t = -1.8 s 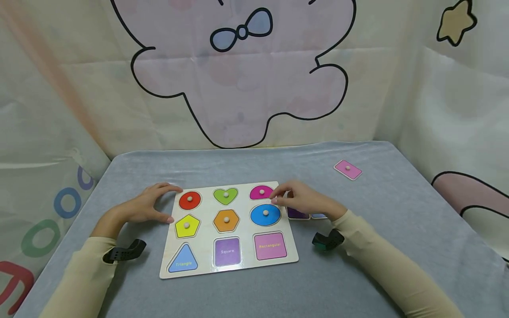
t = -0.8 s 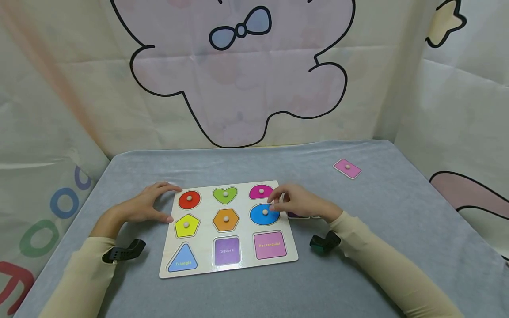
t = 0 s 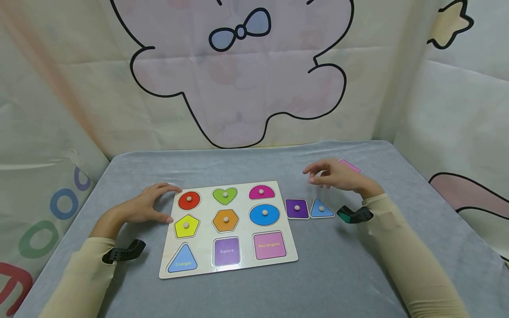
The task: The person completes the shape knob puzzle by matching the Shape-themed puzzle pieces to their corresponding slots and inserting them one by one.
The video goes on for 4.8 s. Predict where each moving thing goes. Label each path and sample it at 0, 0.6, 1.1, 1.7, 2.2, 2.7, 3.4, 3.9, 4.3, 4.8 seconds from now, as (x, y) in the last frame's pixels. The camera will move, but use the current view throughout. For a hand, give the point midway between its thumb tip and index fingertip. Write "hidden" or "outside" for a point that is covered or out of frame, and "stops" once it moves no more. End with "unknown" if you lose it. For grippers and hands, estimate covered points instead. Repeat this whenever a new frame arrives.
light blue triangle puzzle piece: (321, 209) (321, 209) (321, 209) (322, 211) (322, 210) (318, 206) (291, 213) (272, 222) (257, 228) (238, 236)
right hand: (310, 180) (319, 184) (325, 196) (327, 210) (327, 211) (324, 207) (296, 213) (276, 225) (261, 230) (242, 239)

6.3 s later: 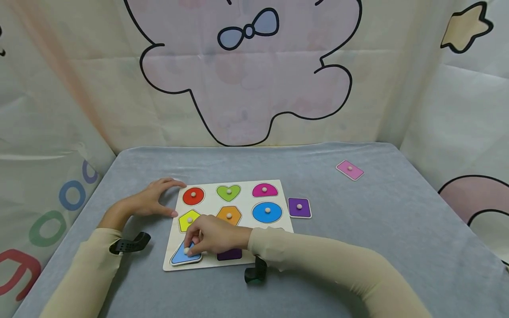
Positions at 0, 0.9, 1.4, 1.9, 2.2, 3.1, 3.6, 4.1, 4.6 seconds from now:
right hand: (188, 254) (187, 254) (193, 247) (214, 231) (228, 224) (270, 212) (291, 208) (304, 211) (303, 211)

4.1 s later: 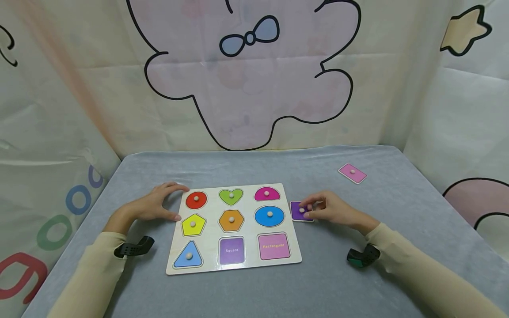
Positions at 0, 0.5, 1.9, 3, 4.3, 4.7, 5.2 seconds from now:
purple square puzzle piece: (301, 211) (301, 211) (286, 210) (252, 230) (231, 249) stops
right hand: (306, 214) (306, 214) (288, 211) (254, 233) (233, 251) (232, 253) (236, 246)

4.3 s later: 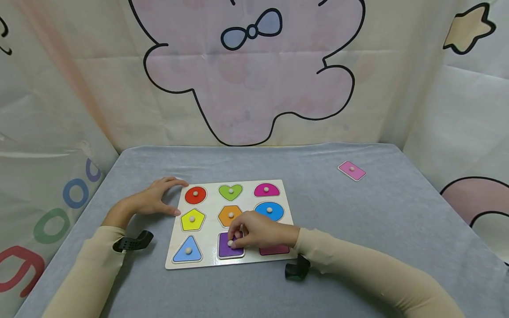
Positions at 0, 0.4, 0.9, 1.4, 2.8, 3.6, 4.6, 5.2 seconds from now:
right hand: (232, 247) (231, 248) (236, 242) (253, 220) (292, 185) (307, 178) (339, 166) (355, 166)

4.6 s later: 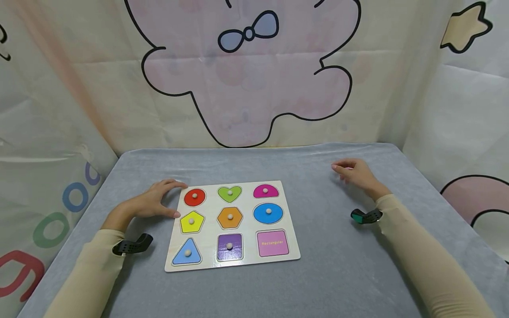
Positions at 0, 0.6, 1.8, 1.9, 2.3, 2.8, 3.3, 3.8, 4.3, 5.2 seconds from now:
pink rectangle puzzle piece: hidden (350, 170) (347, 169) (345, 170) (338, 173) (327, 180) (317, 188) (306, 198) (294, 213) (275, 238)
right hand: (338, 167) (354, 167) (353, 168) (351, 168) (341, 172) (331, 180) (320, 188) (309, 200) (296, 215) (277, 241)

